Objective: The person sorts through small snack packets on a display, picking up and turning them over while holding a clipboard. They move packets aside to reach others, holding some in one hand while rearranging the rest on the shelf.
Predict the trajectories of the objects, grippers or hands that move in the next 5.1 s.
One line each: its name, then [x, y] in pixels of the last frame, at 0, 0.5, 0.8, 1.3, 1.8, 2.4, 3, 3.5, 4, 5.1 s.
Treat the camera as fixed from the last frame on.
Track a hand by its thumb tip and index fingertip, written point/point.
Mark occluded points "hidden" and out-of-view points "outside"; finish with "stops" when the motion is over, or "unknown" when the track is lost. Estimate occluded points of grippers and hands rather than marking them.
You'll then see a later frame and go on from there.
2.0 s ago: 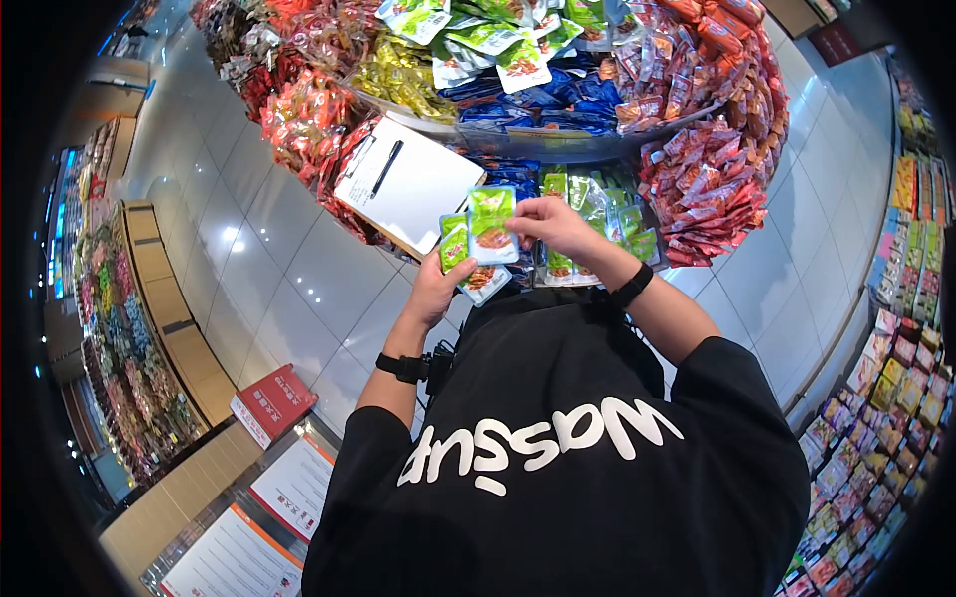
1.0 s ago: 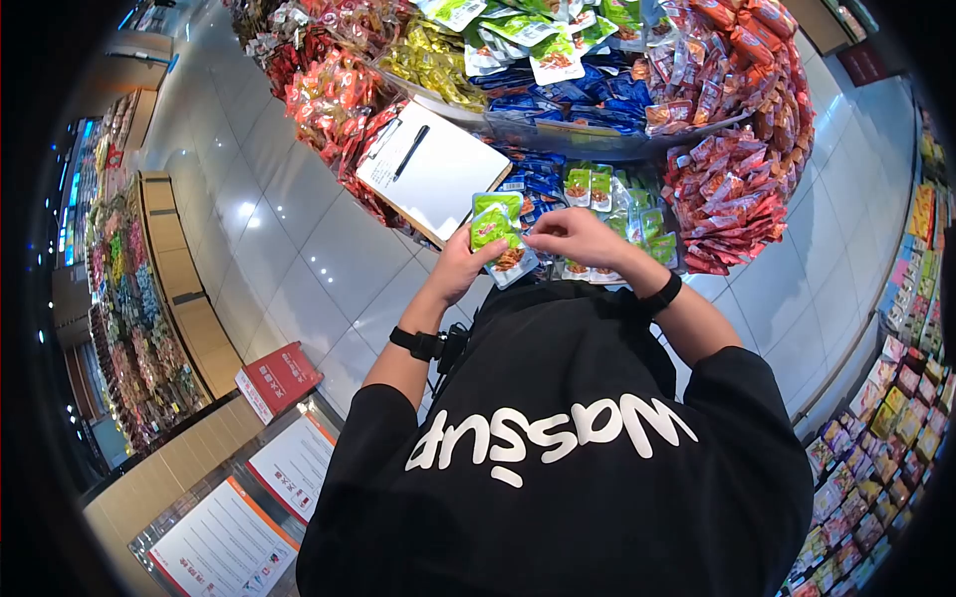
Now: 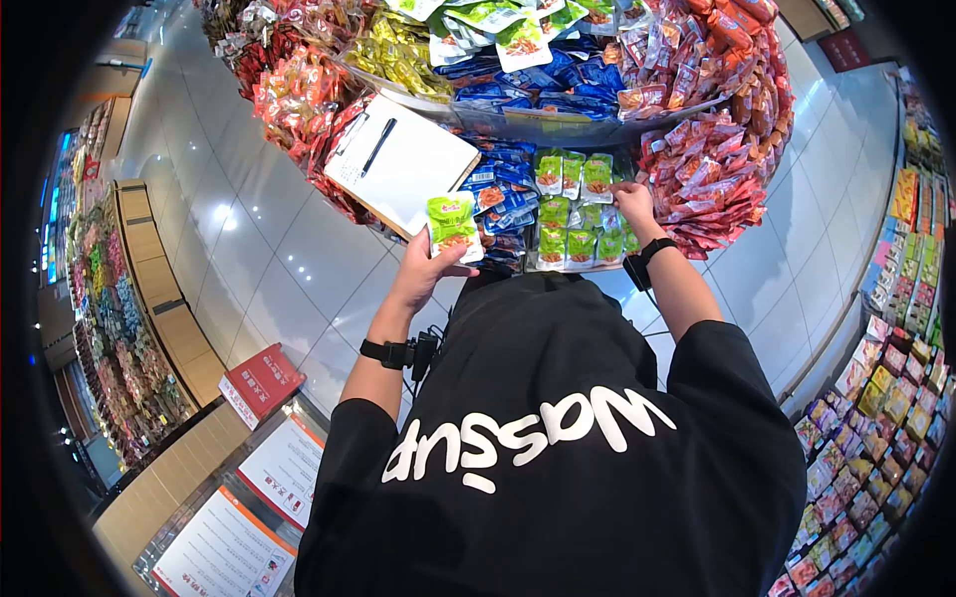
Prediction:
green and white snack packet: [453, 225] [452, 224] [472, 219] [488, 218] [603, 190] [615, 175] [617, 164] [620, 162] [620, 162] hidden
left hand: [463, 244]/[461, 220] [461, 247]/[461, 218] [476, 243]/[481, 209] [448, 205]/[496, 202] [465, 226]/[485, 228] [462, 244]/[472, 240] [467, 258]/[475, 255] [492, 287]/[498, 280] unknown
right hand: [612, 188]/[610, 188] [614, 176]/[618, 178] [548, 191]/[547, 197] [517, 214]/[513, 218] [620, 189]/[621, 189] [612, 194]/[621, 176] [604, 190]/[605, 172] [611, 197]/[609, 192] [611, 201]/[608, 193] [477, 40]/[467, 4]

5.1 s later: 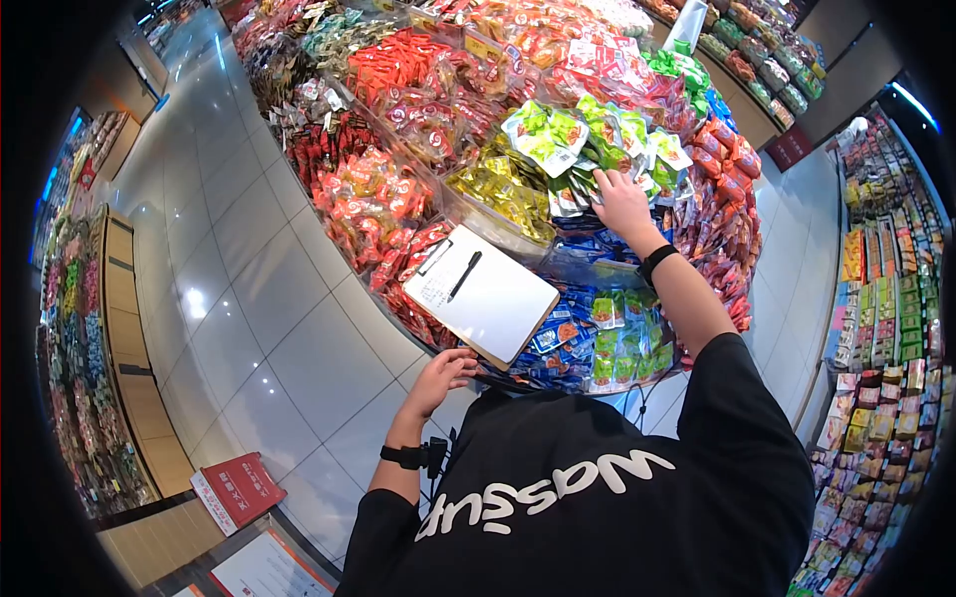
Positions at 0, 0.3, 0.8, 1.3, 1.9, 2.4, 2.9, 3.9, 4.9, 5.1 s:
green and white snack packet: hidden hidden hidden [631, 177] [585, 267] [644, 311] [660, 305] [647, 300] stops
green and white snack packet: hidden hidden hidden hidden [580, 285] [658, 338] [648, 371] [585, 357] [663, 345] [677, 329]
green and white snack packet: hidden hidden hidden hidden hidden hidden [596, 343] [544, 337] [616, 321] [614, 335]
green and white snack packet: hidden hidden hidden hidden [578, 330] [635, 373] [622, 400] [570, 392] [632, 380] [632, 375]
green and white snack packet: hidden hidden hidden hidden hidden hidden [641, 409] [593, 401] [648, 395] [646, 396]
left hand: [462, 360]/[471, 354] [466, 348]/[474, 343] [478, 332]/[485, 329] [499, 329]/[506, 326] [567, 298]/[583, 289] [634, 352]/[632, 337] [617, 385]/[607, 367] [559, 377]/[553, 361] [634, 363]/[620, 341] [634, 364]/[622, 342]
right hand: [599, 203]/[598, 172] [613, 193]/[603, 167] [624, 186]/[620, 171] [648, 193]/[648, 177] [599, 293]/[588, 283] [668, 341]/[661, 334] [681, 313]/[678, 305] [623, 327]/[622, 311] [652, 354]/[660, 352] [677, 325]/[674, 323]

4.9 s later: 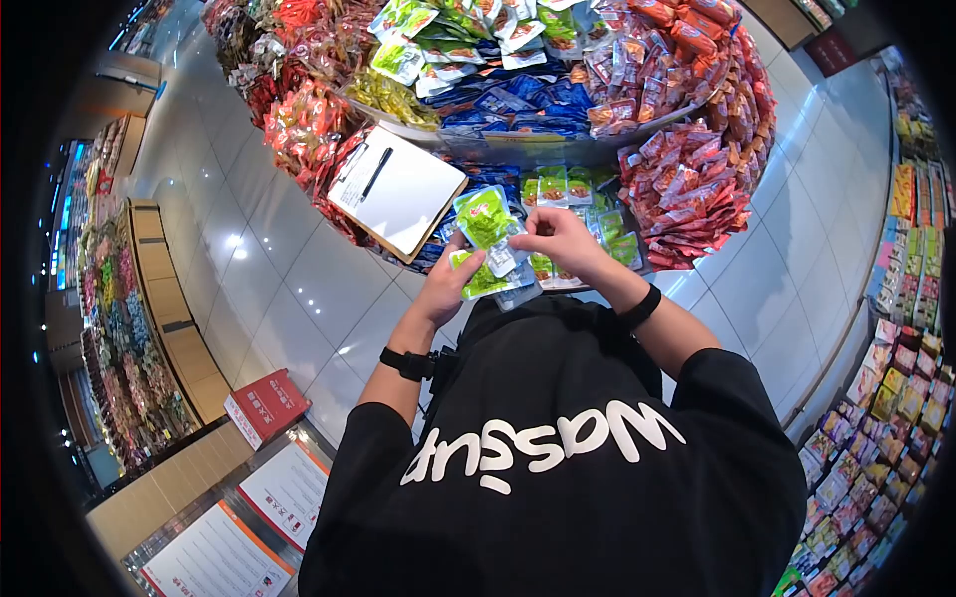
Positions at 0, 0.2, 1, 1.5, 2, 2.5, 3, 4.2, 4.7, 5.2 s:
green and white snack packet: [488, 228] [549, 208] [573, 184] [569, 184] hidden hidden hidden hidden hidden hidden
green and white snack packet: [484, 201] [485, 219] [448, 237] [484, 217] [569, 191] [553, 187] stops
green and white snack packet: [491, 275] [495, 268] [455, 281] [483, 269] [474, 276] [469, 269] [571, 255] [628, 220] [628, 220] hidden
green and white snack packet: [517, 296] [517, 297] [478, 306] [505, 299] [492, 306] [488, 297] [532, 279] [569, 291] [590, 224] [600, 218]
left hand: [482, 252]/[482, 225] [486, 254]/[486, 226] [446, 268]/[448, 243] [478, 254]/[481, 226] [472, 264]/[481, 238] [462, 259]/[468, 239] [526, 262]/[524, 244] [560, 290]/[558, 271] [510, 303]/[511, 287] [491, 299]/[495, 286]
right hand: [513, 242]/[531, 239] [575, 204]/[575, 202] [578, 207]/[579, 188] [505, 239]/[504, 240] [584, 190]/[585, 187] [544, 218]/[545, 216] [594, 250]/[588, 248] [581, 288]/[574, 283] [587, 249]/[590, 236] [597, 251]/[596, 233]

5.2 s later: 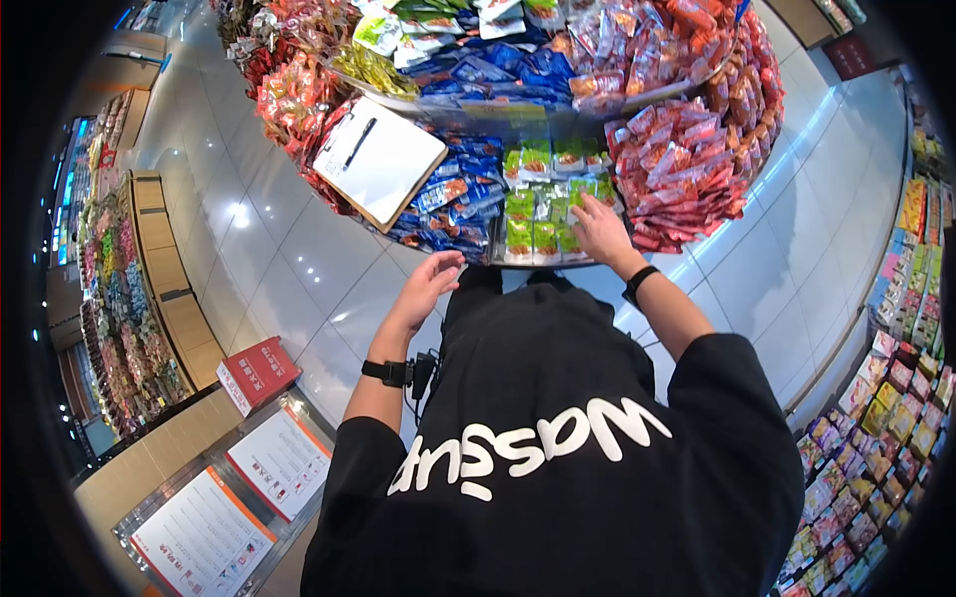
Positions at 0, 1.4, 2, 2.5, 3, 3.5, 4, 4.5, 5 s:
green and white snack packet: hidden outside outside outside [443, 116] [548, 196] [538, 247] [593, 223] [561, 204]
green and white snack packet: hidden hidden outside outside [388, 114] [487, 185] [474, 219] [466, 242] [426, 210]
green and white snack packet: hidden hidden hidden hidden [409, 168] [506, 239] [513, 302] [472, 296] [430, 264]
green and white snack packet: hidden hidden hidden hidden hidden hidden hidden [454, 273] [415, 241]
left hand: [455, 270]/[462, 257] [323, 218]/[337, 211] [335, 215]/[349, 209] [349, 209]/[363, 199] [410, 190]/[435, 154] [518, 262]/[529, 229] [522, 316]/[530, 294] [473, 289]/[473, 276] [430, 257]/[433, 242]
right hand: [577, 228]/[577, 209] outside outside outside [423, 147]/[427, 142] [535, 231]/[542, 212] [571, 273]/[568, 264] [599, 235]/[604, 235] [568, 215]/[578, 221]

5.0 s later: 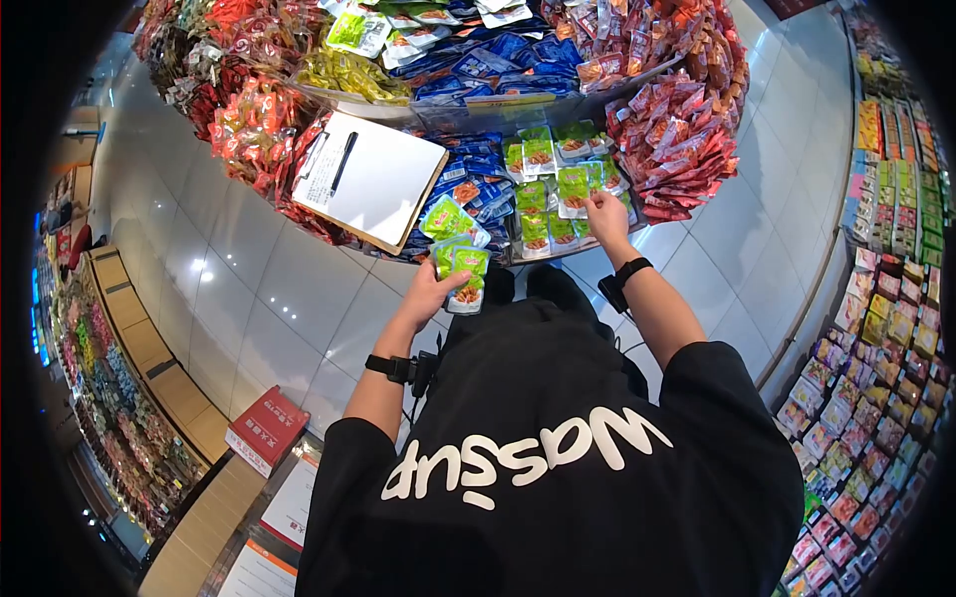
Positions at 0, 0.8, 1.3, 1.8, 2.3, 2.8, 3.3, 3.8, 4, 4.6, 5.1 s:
green and white snack packet: [453, 222] [464, 210] [489, 207] [497, 209] [553, 192] stops
green and white snack packet: [468, 279] [486, 266] [507, 263] [513, 265] [522, 270] [507, 284] [513, 265] [599, 180] stops
green and white snack packet: [445, 258] [463, 244] [489, 240] [497, 243] [508, 245] [490, 260] [495, 244] [526, 241] [527, 250] stops
left hand: [469, 272]/[464, 254] [488, 257]/[481, 242] [512, 254]/[503, 237] [521, 256]/[510, 239] [531, 266]/[523, 247] [513, 277]/[504, 263] [519, 259]/[510, 242] [531, 242]/[530, 232] [534, 250]/[532, 240] stops
right hand: [584, 200]/[592, 204] [580, 204]/[587, 210] [572, 205]/[581, 213] [581, 191]/[593, 194] [568, 191]/[566, 195] [567, 185]/[571, 183] [551, 208]/[556, 208] [618, 177]/[616, 176] [616, 170]/[617, 165] [611, 200]/[606, 195] [625, 203]/[618, 182]

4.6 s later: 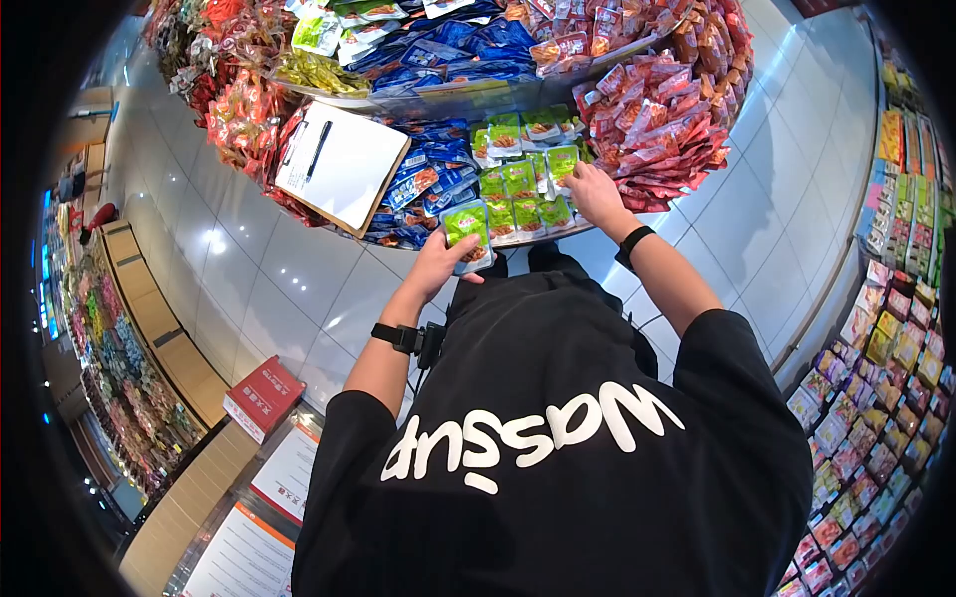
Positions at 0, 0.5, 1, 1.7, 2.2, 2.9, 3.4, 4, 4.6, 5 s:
green and white snack packet: [468, 236] [464, 239] [459, 243] [471, 249] [549, 186] [536, 175] hidden hidden hidden hidden
green and white snack packet: hidden hidden hidden hidden [491, 245] [457, 245] [517, 173] [499, 180] stops
left hand: [477, 237]/[479, 225] [475, 240]/[478, 228] [470, 243]/[474, 231] [481, 249]/[486, 236] [501, 245]/[504, 235] [460, 249]/[468, 236] [441, 252]/[449, 245] [385, 273]/[396, 270] [388, 271]/[398, 265] [316, 251]/[330, 243]
right hand: [576, 188]/[570, 182] [589, 191]/[582, 169] [603, 183]/[604, 153] [547, 219]/[541, 204] [560, 171]/[559, 165] [506, 210]/[510, 209] [534, 178]/[539, 177] [518, 179]/[523, 178] [503, 84]/[512, 82] outside

